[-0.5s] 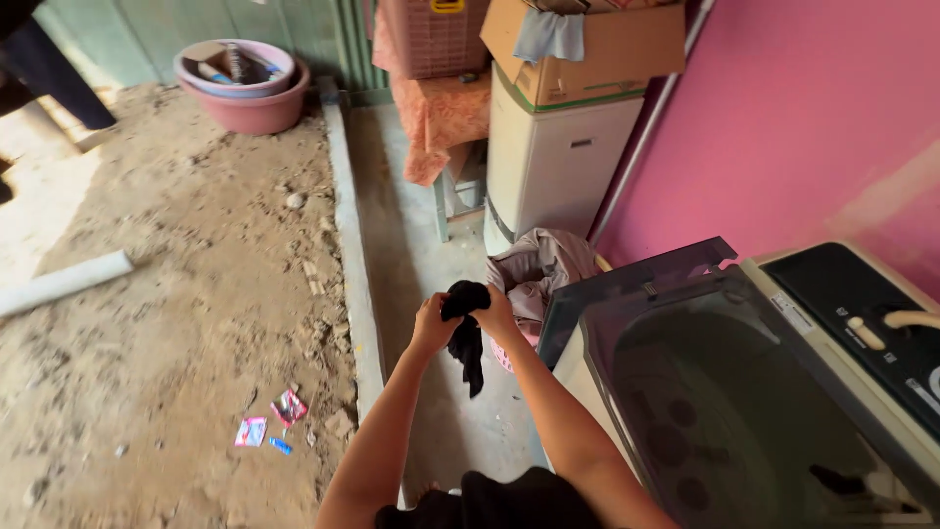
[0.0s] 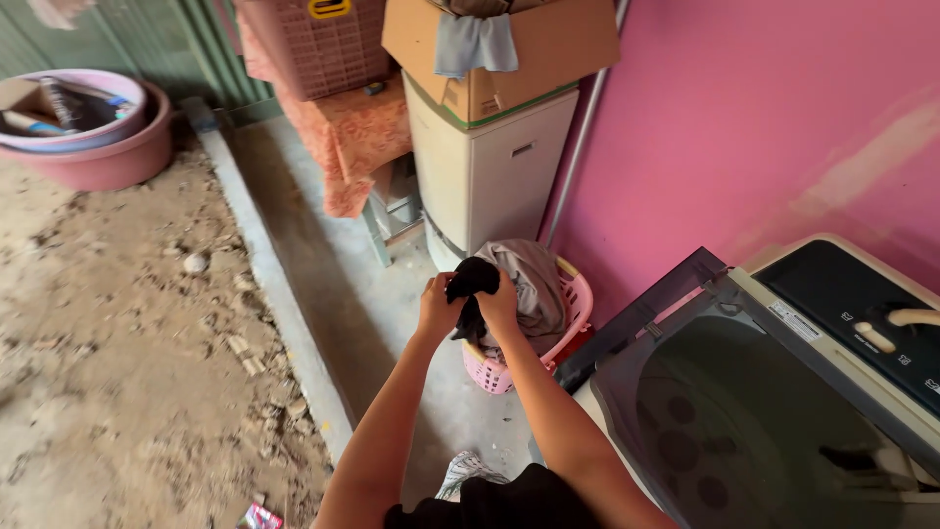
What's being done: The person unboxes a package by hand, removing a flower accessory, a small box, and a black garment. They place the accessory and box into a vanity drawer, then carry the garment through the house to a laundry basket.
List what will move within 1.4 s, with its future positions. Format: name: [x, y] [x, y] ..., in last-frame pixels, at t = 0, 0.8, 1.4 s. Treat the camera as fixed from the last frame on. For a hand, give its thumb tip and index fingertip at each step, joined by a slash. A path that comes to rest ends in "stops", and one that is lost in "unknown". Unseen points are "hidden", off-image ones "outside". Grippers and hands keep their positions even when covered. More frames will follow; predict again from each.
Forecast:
black garment: [472, 287] [539, 255] [510, 263]
left hand: [463, 295]/[455, 274] [524, 258]/[531, 243] [538, 236]/[546, 220]
right hand: [478, 290]/[485, 271] [533, 260]/[552, 255] [560, 253]/[583, 256]

